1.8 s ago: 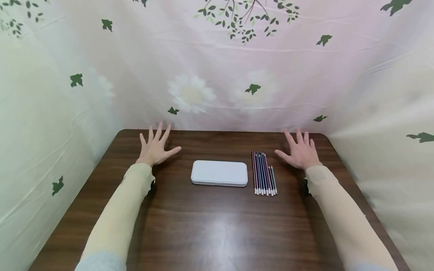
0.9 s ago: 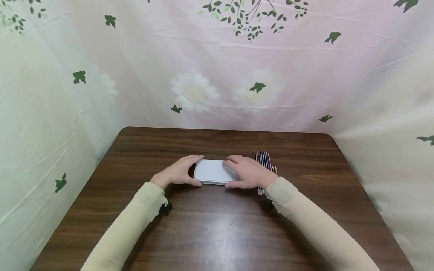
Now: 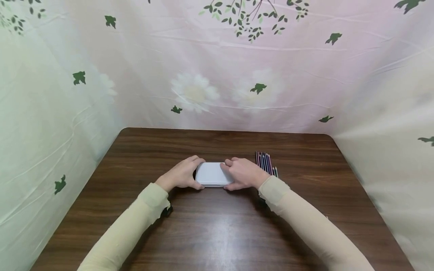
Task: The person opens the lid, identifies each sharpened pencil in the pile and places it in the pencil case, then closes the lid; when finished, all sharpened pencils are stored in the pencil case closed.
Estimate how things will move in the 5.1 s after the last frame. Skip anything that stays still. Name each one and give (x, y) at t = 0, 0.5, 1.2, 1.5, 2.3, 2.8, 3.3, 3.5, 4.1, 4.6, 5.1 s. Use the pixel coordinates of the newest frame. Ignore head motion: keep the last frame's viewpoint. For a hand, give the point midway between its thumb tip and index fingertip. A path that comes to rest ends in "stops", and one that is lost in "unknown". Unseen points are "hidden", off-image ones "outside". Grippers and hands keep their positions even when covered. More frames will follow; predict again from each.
white pencil case with hinged lid: (222, 174) (223, 174) (223, 173) (223, 173) (225, 167) stops
short green pencil: (279, 182) (279, 182) (279, 182) (279, 182) (279, 182) (279, 182) (279, 182) (279, 182) (279, 182) (279, 182) (288, 183)
right hand: (227, 179) (227, 179) (224, 175) (224, 172) (246, 149) (250, 148) (252, 158) (253, 159) (265, 157) (283, 178) (287, 177)

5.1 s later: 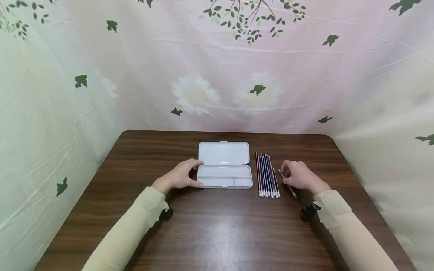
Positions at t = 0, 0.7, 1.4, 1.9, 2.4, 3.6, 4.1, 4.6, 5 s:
short green pencil: (288, 183) (289, 177) (264, 171) (240, 177) (222, 181) (217, 185) stops
right hand: (287, 177) (290, 177) (266, 172) (237, 177) (220, 182) (239, 176) (266, 174) (280, 177) (279, 179)

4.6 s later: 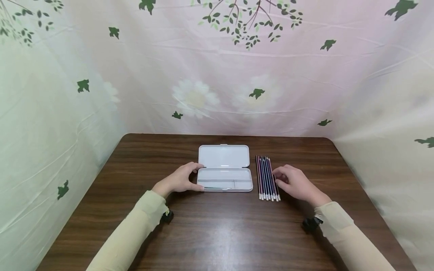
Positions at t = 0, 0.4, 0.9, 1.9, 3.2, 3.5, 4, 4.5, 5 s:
short dark pencil: (277, 187) (277, 186) (280, 185) (286, 179) (244, 178) (229, 180) (219, 184) stops
right hand: (279, 179) (279, 181) (282, 180) (289, 180) (244, 178) (230, 179) (219, 184) (222, 185) (250, 177)

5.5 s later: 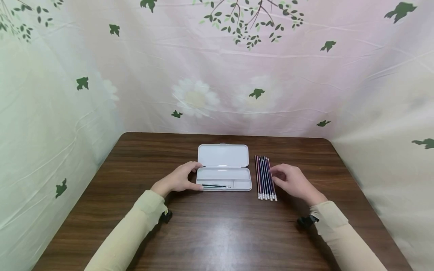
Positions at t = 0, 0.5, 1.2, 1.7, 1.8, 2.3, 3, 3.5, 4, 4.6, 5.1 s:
long red pencil: (273, 179) (273, 179) (273, 179) (276, 180) (277, 180) (280, 179) (283, 178) (279, 176) (268, 174) (245, 175) (232, 175)
right hand: (276, 176) (277, 178) (278, 178) (280, 178) (281, 178) (283, 180) (286, 179) (282, 176) (272, 175) (248, 176) (234, 176)

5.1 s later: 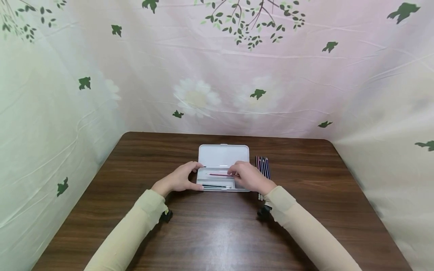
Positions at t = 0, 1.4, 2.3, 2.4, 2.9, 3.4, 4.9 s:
long dark pencil: (271, 180) (271, 180) (271, 180) (271, 180) (275, 179) (276, 179) (255, 173)
right hand: (234, 177) (253, 173) (274, 177) (274, 178) (277, 177) (279, 177) (257, 175)

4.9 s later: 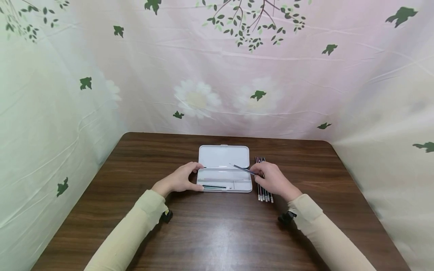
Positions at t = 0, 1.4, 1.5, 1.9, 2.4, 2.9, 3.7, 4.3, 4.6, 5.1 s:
long dark pencil: (255, 174) (225, 178) stops
right hand: (257, 175) (233, 175) (236, 174) (257, 174) (272, 179) stops

